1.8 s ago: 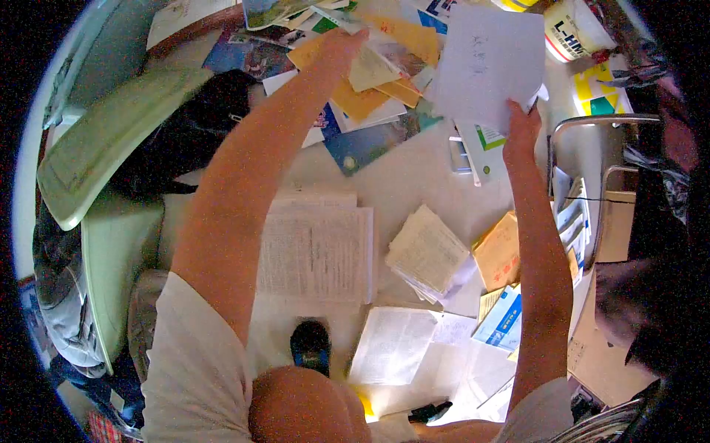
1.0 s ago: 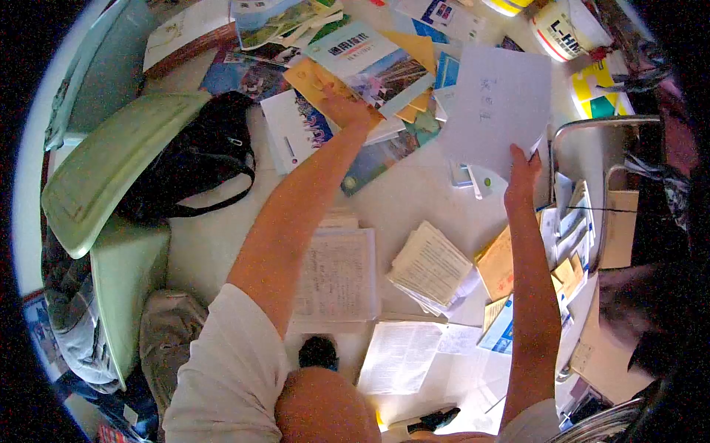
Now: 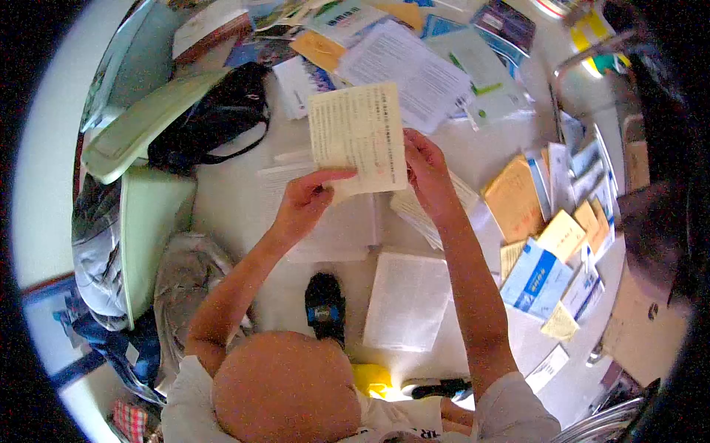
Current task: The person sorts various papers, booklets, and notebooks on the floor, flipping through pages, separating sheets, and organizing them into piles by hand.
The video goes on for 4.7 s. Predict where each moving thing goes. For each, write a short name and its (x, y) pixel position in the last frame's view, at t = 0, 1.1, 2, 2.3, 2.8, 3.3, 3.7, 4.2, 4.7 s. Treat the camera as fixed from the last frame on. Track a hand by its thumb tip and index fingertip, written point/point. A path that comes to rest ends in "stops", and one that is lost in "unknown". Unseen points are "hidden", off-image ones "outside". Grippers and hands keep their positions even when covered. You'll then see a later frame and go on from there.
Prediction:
pale yellow printed sheet: (357, 141) (434, 233) (436, 195) stops
tan notebook with red title: (561, 236) (561, 236) (561, 236) (561, 236) (559, 234) (563, 299) (585, 320) (531, 308) (519, 347)
second tan notebook with red title: hidden (589, 225) (589, 225) (589, 225) (589, 225) (558, 258) (542, 306) (547, 293) (524, 337)
left hand: (328, 194)/(351, 174) (415, 242)/(415, 240) (388, 333)/(397, 320) (463, 280)/(472, 275) (540, 238)/(543, 224) (534, 248)/(525, 242) (530, 283)/(526, 273) (535, 292)/(538, 280) (515, 338)/(517, 333)
right hand: (403, 140)/(388, 138) (466, 237)/(471, 225) (532, 367)/(534, 358) (554, 298)/(561, 290) (566, 243)/(572, 246) (579, 293)/(580, 287) (591, 339)/(591, 336) (541, 321)/(538, 323) (522, 356)/(524, 351)

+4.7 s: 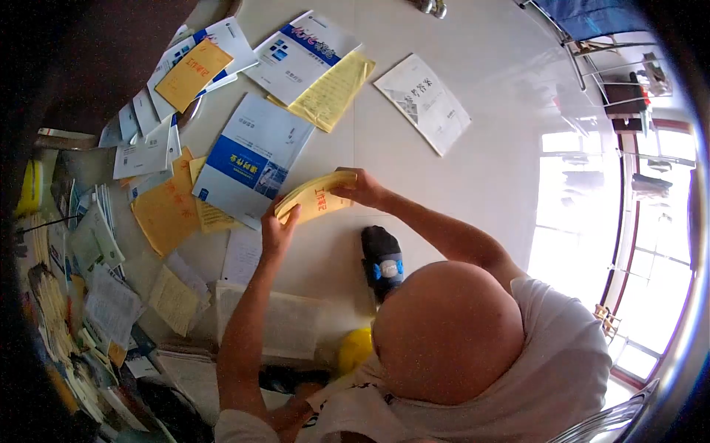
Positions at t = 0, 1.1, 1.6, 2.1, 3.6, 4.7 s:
tan notebook with red title: (317, 199) (345, 197) stops
second tan notebook with red title: (311, 183) (302, 201) stops
white answer booklet with black title: (423, 104) (356, 124) (254, 341) (255, 342) (220, 368) (260, 365)
thin stack of off-white papers: (277, 323) (277, 323) (230, 293) (216, 326) (214, 371) (242, 368)
left hand: (301, 209)/(296, 202) (272, 335)/(255, 344) (257, 340)/(259, 340) (263, 349)/(255, 349) (233, 371)/(224, 357) (265, 354)/(264, 347)
right hand: (332, 192)/(330, 184) (369, 101)/(357, 80) (276, 365)/(244, 358) (253, 318)/(249, 299) (239, 316)/(233, 293) (262, 332)/(256, 312)

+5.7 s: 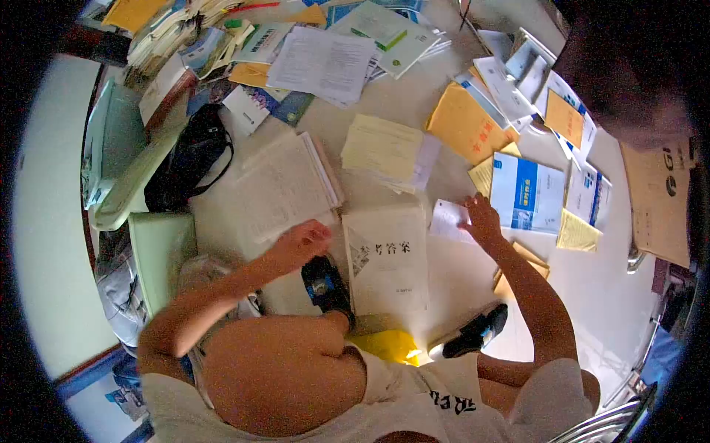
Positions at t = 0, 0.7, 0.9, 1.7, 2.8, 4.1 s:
small folded handwritten sheet: (453, 220) (363, 209) (340, 208) (342, 202) (328, 175) (346, 171)
left hand: (324, 246)/(323, 240) (366, 200)/(354, 186) (324, 197)/(363, 196) (315, 190)/(362, 191) (307, 177)/(351, 175) (315, 191)/(325, 176)
right hand: (458, 226)/(462, 199) (363, 231)/(368, 213) (341, 257)/(338, 226) (338, 248)/(336, 224) (324, 221)/(332, 210) (388, 165)/(396, 140)

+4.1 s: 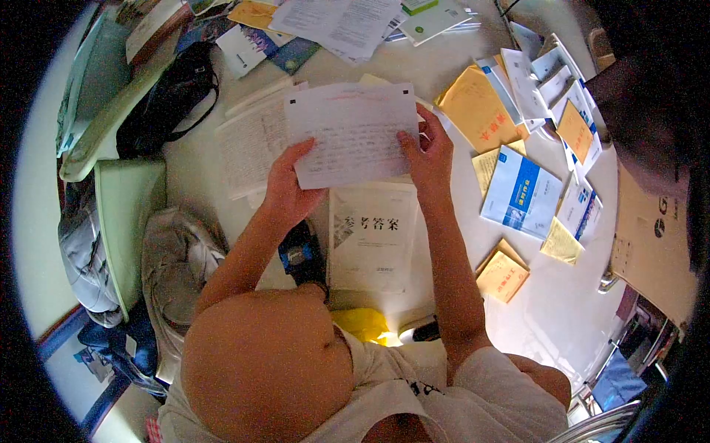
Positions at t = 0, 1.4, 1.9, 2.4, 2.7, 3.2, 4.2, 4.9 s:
small folded handwritten sheet: (353, 134) (366, 149) (378, 162) (368, 149) (373, 159) (372, 166) (367, 179) (358, 186)
left hand: (314, 153)/(327, 136) (322, 167)/(320, 147) (338, 160)/(333, 140) (323, 151)/(324, 140) (329, 155)/(329, 140) (336, 155)/(334, 136) (352, 181)/(355, 176) (340, 186)/(346, 179)
right hand: (401, 136)/(414, 110) (410, 140)/(424, 128) (434, 140)/(436, 134) (423, 155)/(424, 147) (424, 138)/(433, 134) (407, 145)/(417, 139) (381, 160)/(379, 153) (395, 59)/(396, 59)

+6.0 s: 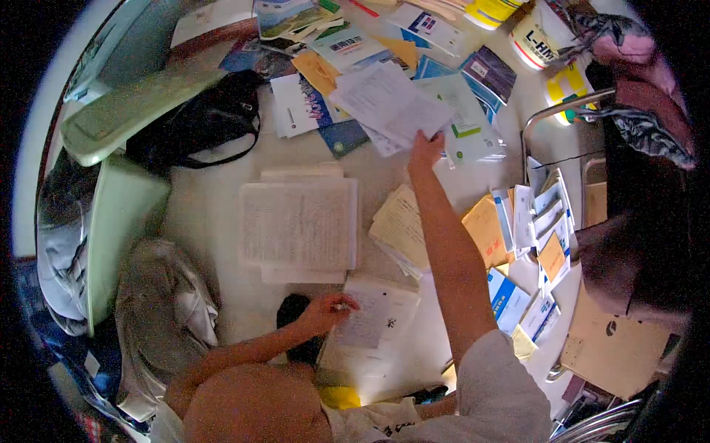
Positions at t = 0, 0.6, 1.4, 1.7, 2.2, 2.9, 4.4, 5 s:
large white printed exam sheet: (394, 104) (510, 273) (472, 342) (501, 365) (450, 383) (419, 382) stops
small folded handwritten sheet: (364, 317) (368, 321) (444, 351) (428, 364) (455, 404) (424, 383) (416, 376) (416, 376)
creased white sheet with red print: hidden hidden hidden (485, 337) (485, 337) (485, 346) (488, 305) (422, 228)
white printed answer form: hidden (530, 355) (495, 393) (491, 380) (491, 380) (491, 380) (493, 361) (478, 347)
left hand: (348, 311)/(354, 308) (356, 325)/(363, 321) (464, 357)/(465, 356) (444, 361)/(447, 362) (468, 401)/(473, 399) (432, 382)/(445, 377) (477, 309)/(485, 304) (401, 269)/(423, 249)
right hand: (418, 132)/(432, 129) (547, 292)/(548, 277) (488, 369)/(492, 373) (509, 392)/(510, 391) (457, 408)/(459, 408) (456, 350)/(477, 337) (500, 357)/(508, 344) (453, 378)/(469, 361)

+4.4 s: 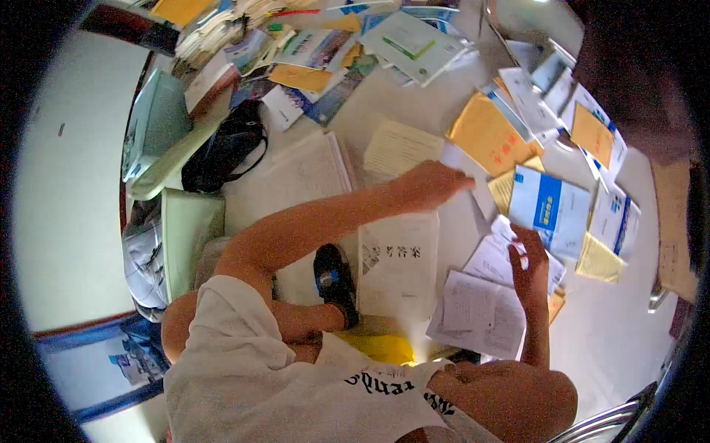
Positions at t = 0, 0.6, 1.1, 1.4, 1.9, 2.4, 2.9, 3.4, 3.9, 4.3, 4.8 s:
large white printed exam sheet: (479, 315) (479, 315) (478, 317) (507, 291) (519, 291) (524, 296) (536, 276) (493, 278) (514, 292) (561, 330) (561, 330)
white answer booklet with black title: (397, 264) (397, 264) (397, 264) (397, 264) (397, 264) (397, 264) (397, 264) (399, 262) (401, 256) (439, 262) (462, 264)
thin stack of off-white papers: hidden hidden hidden hidden hidden hidden hidden (361, 227) (449, 224) (476, 228) (504, 230)
small folded handwritten sheet: (468, 307) (468, 307) (468, 307) (482, 272) (490, 271) (493, 274) (511, 249) (471, 245) (476, 246) (483, 245) (509, 244)
creased white sheet with red print: (472, 186) (396, 145) stops
white printed answer form: (508, 257) (519, 258) (522, 265) (527, 254) (525, 250) (514, 244) (479, 237) (447, 234) (451, 230) hidden hidden
left hand: (454, 192)/(464, 185) (388, 185)/(400, 160) (468, 274)/(478, 249) (474, 267)/(480, 246) (495, 255)/(502, 243) (499, 258)/(504, 251) (464, 235)/(451, 214) (388, 255)/(362, 253) (383, 247)/(385, 227) (399, 245)/(410, 243) (438, 246)/(449, 244)
right hand: (512, 248)/(514, 228) (498, 303)/(511, 277) (499, 314)/(507, 298) (546, 278)/(555, 265) (534, 262)/(544, 245) (515, 272)/(529, 243) (534, 259)/(541, 245) (495, 259)/(505, 251) (499, 262)/(516, 250) (483, 268)/(509, 248) (518, 262)/(526, 258)

